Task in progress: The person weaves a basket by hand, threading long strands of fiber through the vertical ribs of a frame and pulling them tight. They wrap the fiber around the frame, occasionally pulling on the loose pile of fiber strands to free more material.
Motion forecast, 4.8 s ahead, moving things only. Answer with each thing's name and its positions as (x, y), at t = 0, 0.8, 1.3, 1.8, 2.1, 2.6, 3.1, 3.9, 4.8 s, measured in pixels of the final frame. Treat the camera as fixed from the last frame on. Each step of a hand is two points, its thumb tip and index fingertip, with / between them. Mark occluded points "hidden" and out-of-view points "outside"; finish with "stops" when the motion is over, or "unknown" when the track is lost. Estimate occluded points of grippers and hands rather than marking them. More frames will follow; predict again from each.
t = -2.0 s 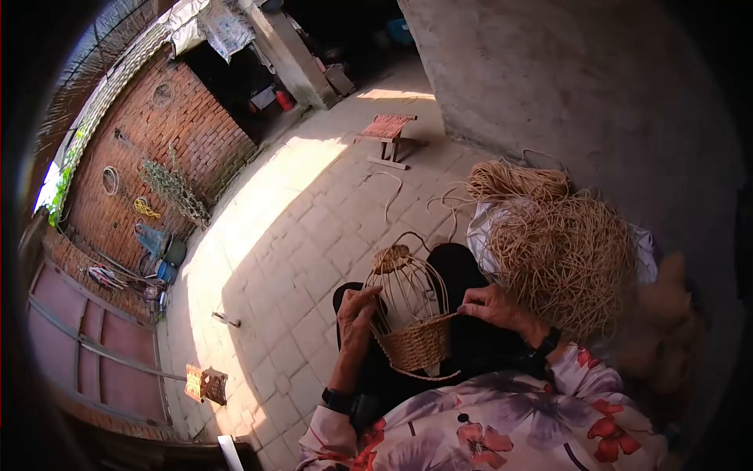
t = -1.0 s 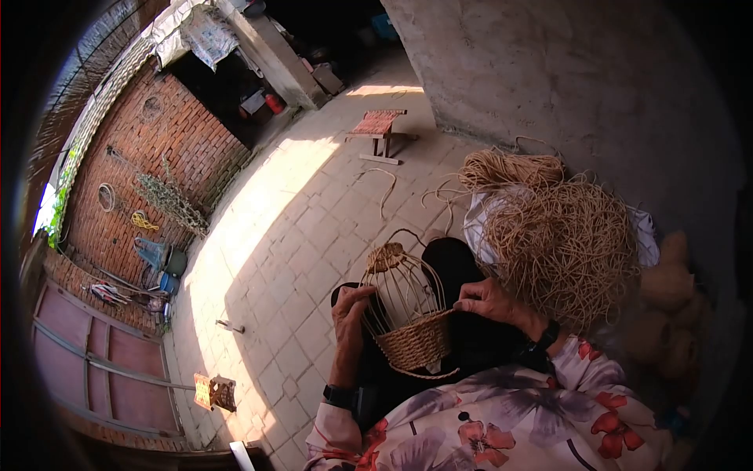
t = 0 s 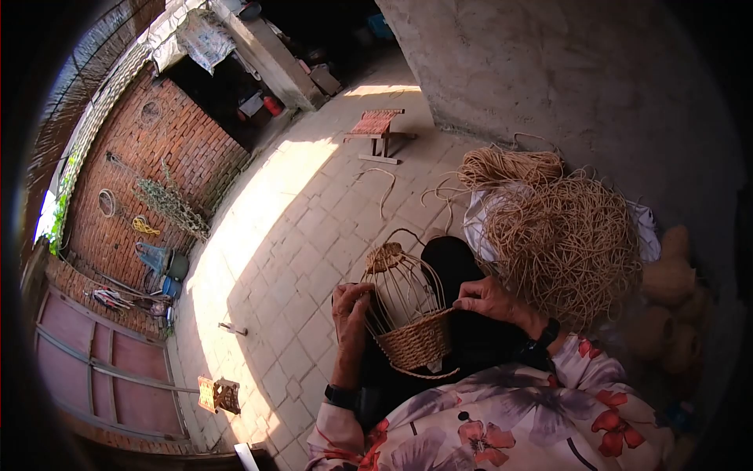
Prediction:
long tan fiber strand: hidden (450, 309) (460, 300) (451, 280) (418, 251) (429, 253) (448, 292) (407, 235) (478, 291)
left hand: (369, 297)/(372, 288) (376, 306)/(372, 290) (399, 319)/(404, 302) (400, 323)/(399, 318) (401, 313)/(395, 315) (406, 326)/(410, 318) (386, 321)/(383, 316) (401, 315)/(395, 306) (382, 315)/(385, 311)

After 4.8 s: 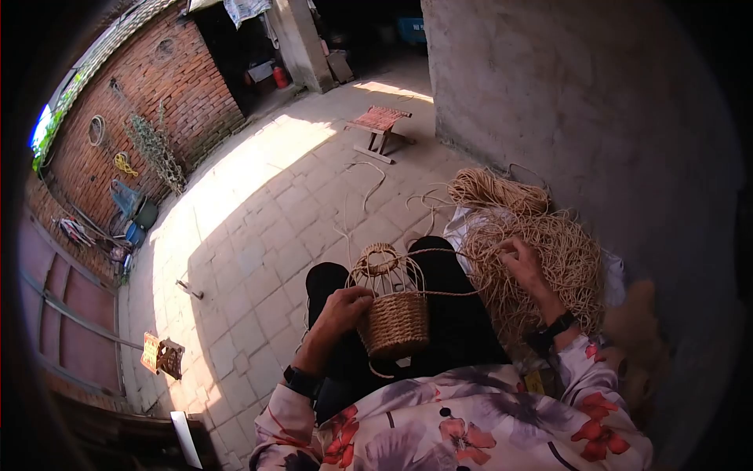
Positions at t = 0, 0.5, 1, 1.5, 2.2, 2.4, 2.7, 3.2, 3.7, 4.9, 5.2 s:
long tan fiber strand: (461, 292) (445, 258) (447, 312) (472, 320) (445, 261) (444, 221) (418, 217) (459, 259) (437, 225) (477, 272) (463, 270)
left hand: (368, 296)/(370, 293) (373, 300)/(377, 302) (382, 308)/(386, 314) (358, 304)/(365, 311) (381, 296)/(380, 293) (382, 293)/(380, 291) (380, 292)/(375, 286) (382, 287)/(382, 275) (392, 291)/(397, 277) (388, 283)/(391, 271) (396, 290)/(402, 282)
right hand: (498, 254)/(497, 245) (462, 262)/(468, 263) (416, 237)/(425, 218) (561, 280)/(566, 286) (439, 269)/(424, 273) (403, 248)/(399, 249) (381, 270)/(381, 263) (449, 280)/(451, 279) (414, 254)/(412, 253) (466, 257)/(471, 245) (452, 275)/(459, 274)

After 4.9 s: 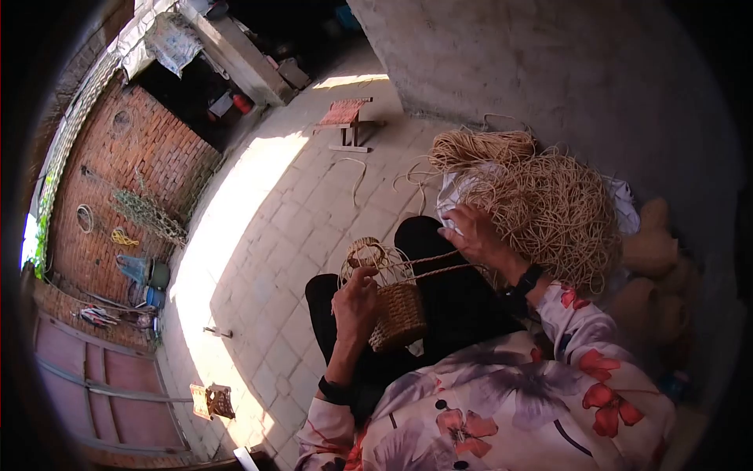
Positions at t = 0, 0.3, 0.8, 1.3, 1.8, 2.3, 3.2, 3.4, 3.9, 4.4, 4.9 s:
partly woven basket: (386, 294) (383, 297) (379, 273) (380, 285) (380, 292) (379, 293) (383, 295) stops
long tan fiber strand: (445, 256) (428, 258) (440, 265) (440, 307) stops
short tan fiber strand: hidden hidden (399, 338) (421, 266) (420, 260) (367, 226) (420, 251) (422, 239) (363, 272) (436, 261) (375, 254)
left hand: (370, 285)/(370, 272) (382, 289)/(387, 278) (360, 285)/(361, 278) (356, 301)/(353, 300) (367, 306)/(363, 301) (376, 298)/(374, 294) (369, 301)/(368, 303) (373, 297)/(364, 303) (370, 297)/(362, 299) (385, 291)/(388, 279) (364, 296)/(360, 288)
right hand: (447, 233)/(451, 219) (437, 257)/(445, 253) (444, 248)/(446, 241) (433, 253)/(432, 251) (413, 275)/(411, 284) (370, 272)/(364, 267) (415, 260)/(410, 270) (409, 248)/(405, 251) (378, 273)/(373, 261) (433, 256)/(432, 257) (385, 266)/(383, 260)

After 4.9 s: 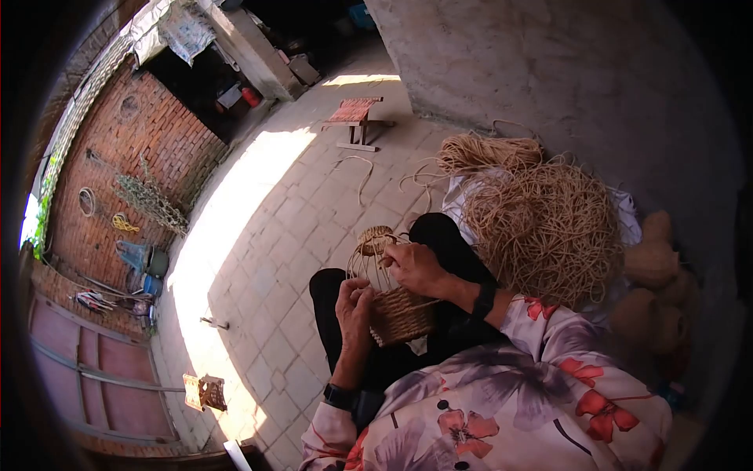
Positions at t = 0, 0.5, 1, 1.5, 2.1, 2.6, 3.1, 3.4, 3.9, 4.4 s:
long tan fiber strand: (431, 304) (431, 304) (431, 304) (431, 304) (431, 304) (431, 304) (431, 304) (431, 304) (431, 304) (479, 288)
short tan fiber strand: (384, 250) (436, 273) (397, 241) (415, 268) (421, 277) (410, 247) (394, 234) (412, 269) (415, 273) hidden
left hand: (370, 291)/(367, 283) (390, 284)/(392, 272) (377, 286)/(375, 276) (371, 283)/(372, 274) (389, 298)/(390, 285) (405, 280)/(402, 281) (384, 284)/(384, 276) (384, 281)/(388, 277) (411, 277)/(409, 275) (360, 277)/(363, 272)
right hand: (392, 262)/(391, 256) (439, 268)/(440, 270) (400, 253)/(398, 249) (424, 274)/(417, 260) (429, 278)/(433, 273) (415, 250)/(421, 250) (400, 261)/(400, 252) (422, 272)/(420, 270) (422, 266)/(423, 261) (471, 270)/(475, 277)

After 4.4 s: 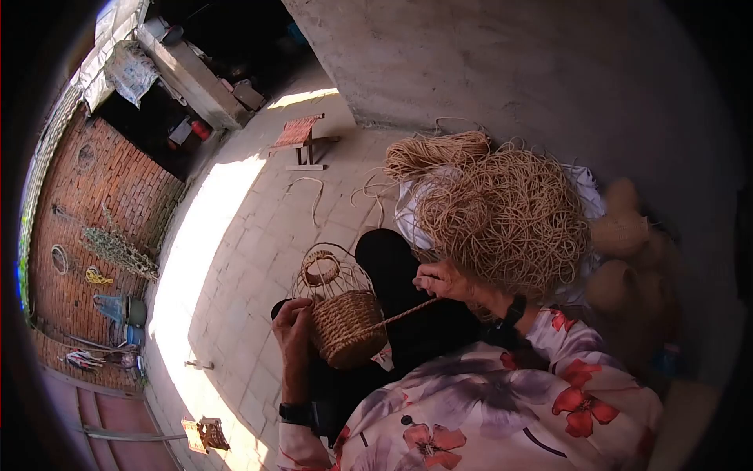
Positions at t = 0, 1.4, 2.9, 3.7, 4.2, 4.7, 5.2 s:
partly woven basket: (339, 306) (330, 297) (325, 319) (325, 319) (320, 320) (323, 318) (329, 319)
long tan fiber strand: (412, 311) (407, 338) stops
long tan fiber strand: hidden (466, 287) (322, 302) (341, 318) (377, 301) (353, 308) (334, 299)
left hand: (310, 308)/(312, 303) (323, 319)/(323, 320) (210, 341)/(214, 335) (291, 323)/(304, 326) (304, 348)/(306, 346) (322, 326)/(316, 312) (305, 333)/(311, 328)
right hand: (418, 284)/(425, 289) (462, 285)/(464, 285) (489, 217)/(488, 214) (372, 308)/(364, 306) (444, 258)/(437, 249) (364, 312)/(364, 307) (315, 320)/(317, 317)

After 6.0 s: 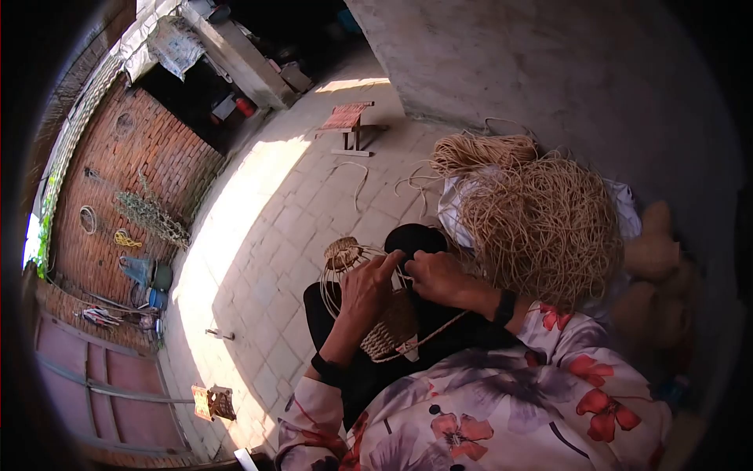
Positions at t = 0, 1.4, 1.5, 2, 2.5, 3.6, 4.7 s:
partly woven basket: (371, 300) (368, 301) (368, 300) (355, 305) (350, 310) stops
long tan fiber strand: (402, 276) (382, 285) (381, 282) (354, 294) (342, 305) (354, 307) (341, 327)
left hand: (388, 274)/(398, 258) (369, 298)/(376, 275) (367, 294)/(370, 272) (330, 306)/(322, 282) (327, 314)/(322, 295) (340, 311)/(330, 287) (334, 338)/(330, 331)
right hand: (417, 278)/(416, 273) (389, 290)/(388, 282) (389, 285)/(385, 277) (369, 296)/(365, 291) (357, 302)/(349, 296) (367, 295)/(365, 290) (350, 325)/(349, 318)

